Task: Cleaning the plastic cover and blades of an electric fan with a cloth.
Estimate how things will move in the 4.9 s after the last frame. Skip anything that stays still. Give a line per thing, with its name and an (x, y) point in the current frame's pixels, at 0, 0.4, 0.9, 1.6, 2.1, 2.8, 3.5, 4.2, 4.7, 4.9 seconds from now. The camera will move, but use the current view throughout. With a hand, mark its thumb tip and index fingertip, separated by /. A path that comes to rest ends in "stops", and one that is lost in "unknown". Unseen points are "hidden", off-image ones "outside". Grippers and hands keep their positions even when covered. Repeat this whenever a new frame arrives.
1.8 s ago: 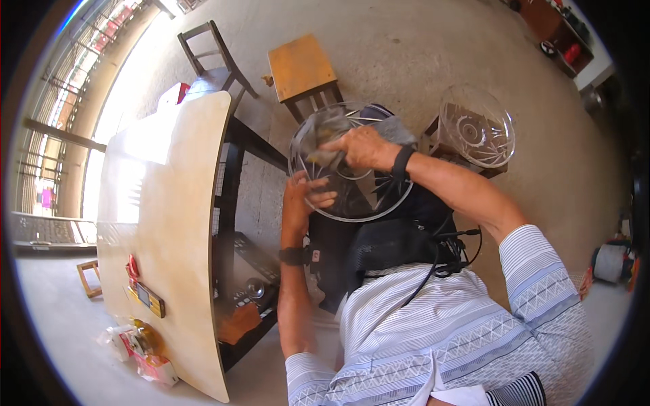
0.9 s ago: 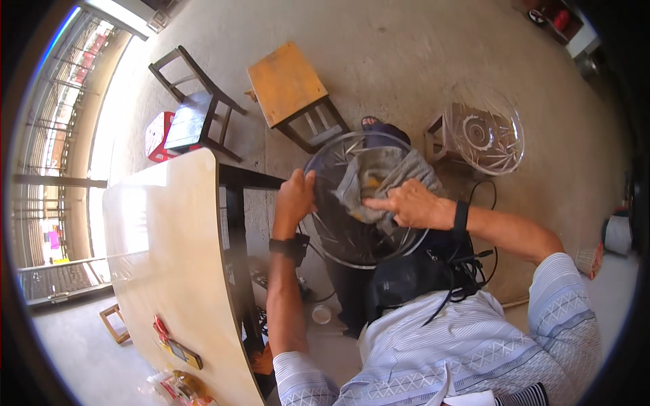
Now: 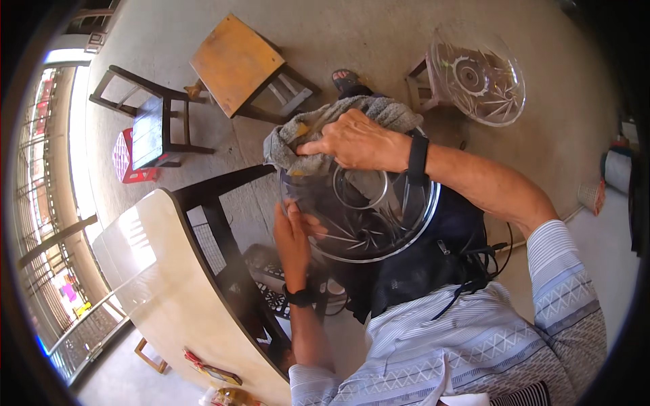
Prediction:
grey cloth with yellow marks: (325, 132) (380, 180) (352, 152) (346, 168) (352, 142) (399, 147) (390, 168) (382, 168) (357, 127) (390, 129)
left hand: (293, 203)/(300, 204) (299, 218)/(304, 215) (311, 231)/(314, 227) (319, 224)/(318, 213) (319, 220)/(316, 210) (315, 222)/(315, 210) stops
right hand: (335, 145)/(303, 146) (392, 206)/(360, 206) (376, 183)/(338, 166) (340, 200)/(321, 184) (347, 176)/(326, 157) (396, 182)/(388, 154) (398, 200)/(375, 171) (390, 197)/(364, 169) (366, 149)/(350, 123) (408, 157)/(398, 128)

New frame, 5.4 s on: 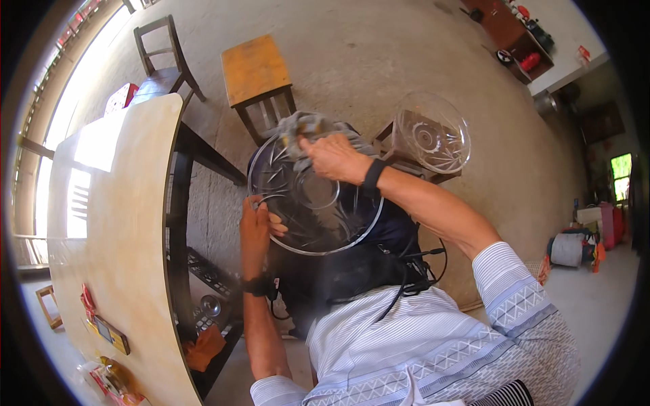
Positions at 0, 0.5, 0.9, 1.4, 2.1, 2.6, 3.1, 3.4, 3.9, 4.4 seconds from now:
grey cloth with yellow marks: (315, 134) (326, 184) (339, 139) (331, 178) (313, 162) (309, 159) (318, 162) (314, 155) stops
right hand: (320, 160)/(306, 137) (324, 222)/(295, 197) (357, 161)/(350, 143) (337, 201)/(317, 173) (357, 174)/(347, 144) (353, 170)/(350, 153) (354, 212)/(355, 187) (349, 199)/(350, 174) (347, 183)/(352, 162) (362, 170)/(356, 155)

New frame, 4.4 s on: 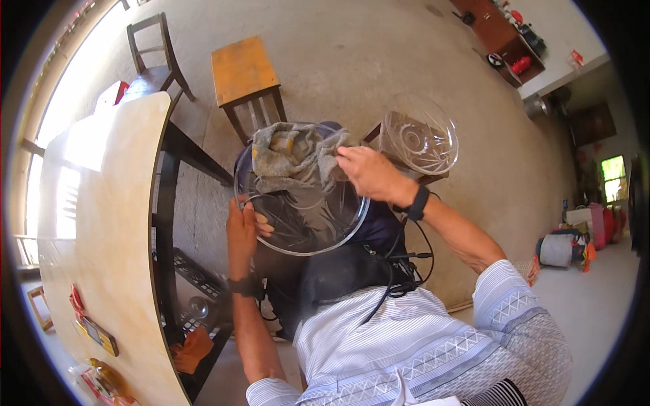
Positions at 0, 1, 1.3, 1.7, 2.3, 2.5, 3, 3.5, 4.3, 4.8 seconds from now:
grey cloth with yellow marks: (298, 155) (299, 156) (300, 161) (297, 158) (306, 157) (294, 157) (298, 162) (292, 164) (297, 176) (287, 184)
right hand: (346, 171)/(341, 156) (330, 135)/(345, 134) (354, 168)/(369, 171) (339, 142)/(350, 143) (365, 164)/(373, 167) (338, 142)/(347, 145) (333, 175)/(336, 161) (327, 165)/(322, 152) (342, 194)/(334, 183) (333, 241)/(322, 229)

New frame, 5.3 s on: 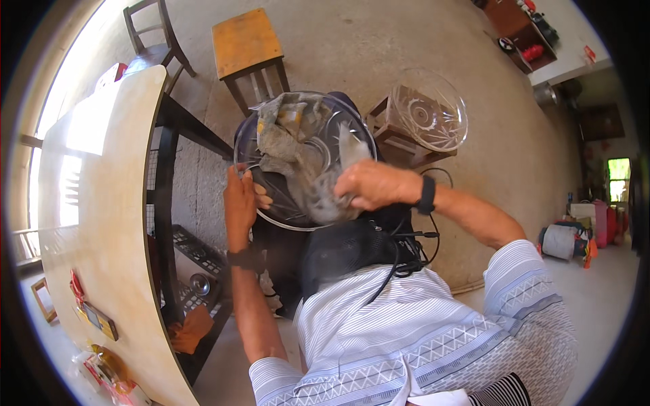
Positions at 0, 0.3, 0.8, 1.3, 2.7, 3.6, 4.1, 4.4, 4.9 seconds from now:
grey cloth with yellow marks: (303, 157) (303, 155) (284, 162) (298, 155) (294, 144) (285, 159) (282, 156) (279, 158) (287, 158)
right hand: (356, 199)/(347, 192) (358, 181)/(347, 174) (313, 208)/(303, 196) (332, 172)/(324, 159) (343, 161)/(334, 148) (321, 206)/(315, 179) (309, 204)/(314, 170) (299, 217)/(303, 179) (316, 204)/(324, 173)

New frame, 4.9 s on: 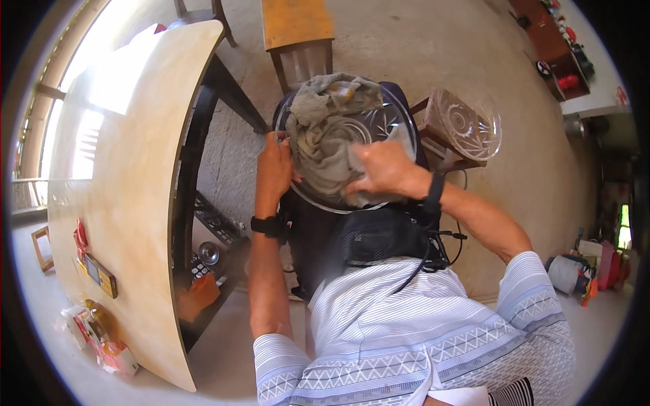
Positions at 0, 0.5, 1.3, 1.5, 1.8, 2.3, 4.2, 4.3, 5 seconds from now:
grey cloth with yellow marks: (330, 137) (332, 126) (326, 139) (324, 132) (334, 125) (325, 125) (334, 136) (334, 134) (345, 123)
right hand: (352, 187)/(364, 158) (359, 159)/(375, 136) (343, 194)/(359, 166) (324, 164)/(335, 143) (362, 159)/(379, 142) (343, 152)/(359, 131) (361, 183)/(373, 159) (357, 180)/(370, 157) (376, 145)/(390, 125)

